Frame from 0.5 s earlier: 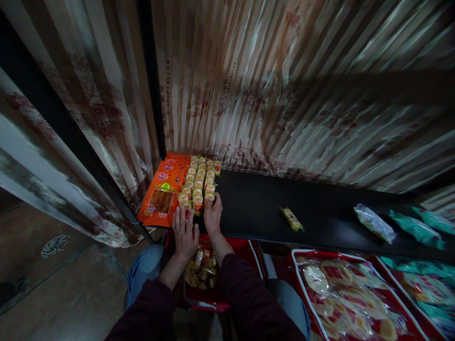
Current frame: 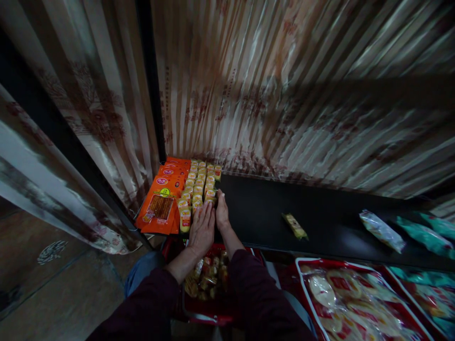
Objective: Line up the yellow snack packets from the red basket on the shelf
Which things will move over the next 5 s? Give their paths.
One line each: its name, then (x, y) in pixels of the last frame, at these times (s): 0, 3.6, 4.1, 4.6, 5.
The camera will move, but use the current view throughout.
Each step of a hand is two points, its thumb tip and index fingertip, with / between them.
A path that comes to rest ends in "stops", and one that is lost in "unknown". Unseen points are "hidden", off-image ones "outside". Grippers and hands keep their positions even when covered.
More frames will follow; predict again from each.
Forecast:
yellow snack packet: hidden (205, 264) (210, 272) (214, 274) (219, 273)
left hand: (211, 223)/(215, 209) (204, 268)/(204, 267) (206, 271)/(206, 267) (210, 269)/(209, 264) (216, 261)/(216, 258)
right hand: (223, 194)/(217, 189) (202, 283)/(199, 271) unknown

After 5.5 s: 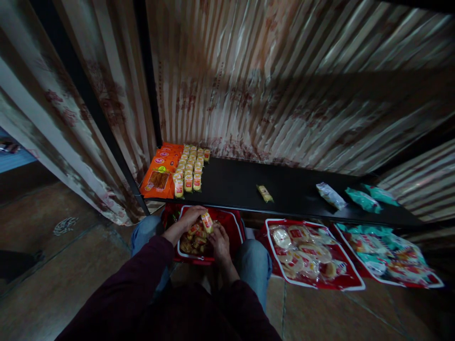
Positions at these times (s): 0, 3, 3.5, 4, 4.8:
yellow snack packet: (207, 222) (208, 207) (208, 207) (213, 203) (214, 186)
right hand: (214, 226)/(213, 227) (213, 219)/(211, 214) (214, 220)/(213, 213) (214, 215)/(213, 208) (216, 194)/(218, 189)

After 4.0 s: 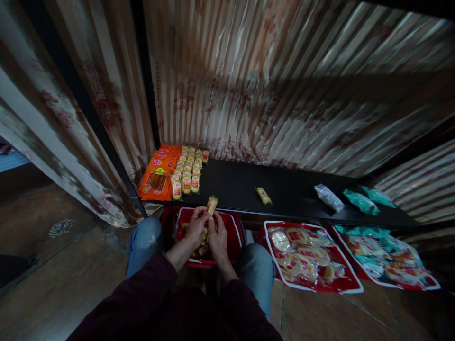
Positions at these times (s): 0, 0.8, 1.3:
yellow snack packet: (211, 206) (212, 188) (214, 173)
left hand: (211, 214)/(208, 210) (210, 200)/(211, 192) (216, 182)/(215, 176)
right hand: (212, 218)/(212, 211) (214, 196)/(216, 191) (215, 181)/(216, 178)

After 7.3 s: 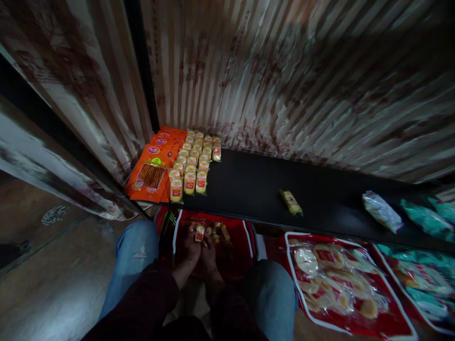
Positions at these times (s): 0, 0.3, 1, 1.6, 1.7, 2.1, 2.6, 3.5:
yellow snack packet: (199, 233) (202, 235) (206, 237) (189, 228) (183, 227) (179, 229) (180, 230) (189, 221)
right hand: (200, 240)/(199, 235) (202, 246)/(203, 236) (208, 253)/(209, 237) (194, 245)/(193, 236) (189, 243)/(190, 234) (186, 238)/(191, 227) (181, 243)/(182, 231) (191, 240)/(195, 227)

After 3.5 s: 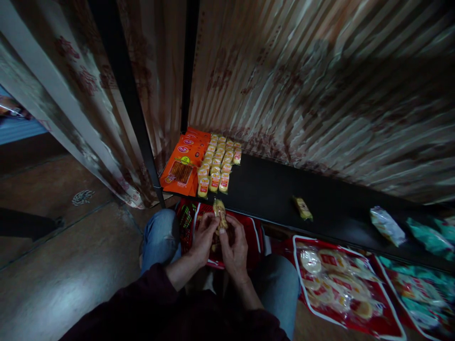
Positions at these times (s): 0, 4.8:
yellow snack packet: (220, 214) (239, 161)
left hand: (218, 219)/(216, 220) (244, 169)/(243, 163)

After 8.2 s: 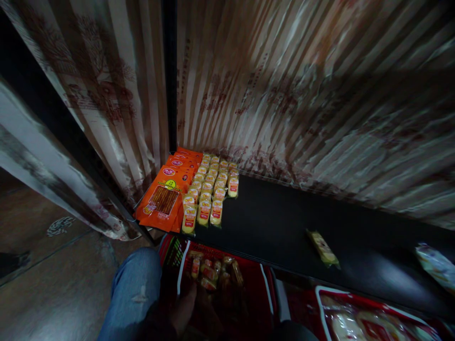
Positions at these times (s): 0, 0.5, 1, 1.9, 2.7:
yellow snack packet: (208, 284) (209, 281) (211, 278) (226, 280) (225, 288)

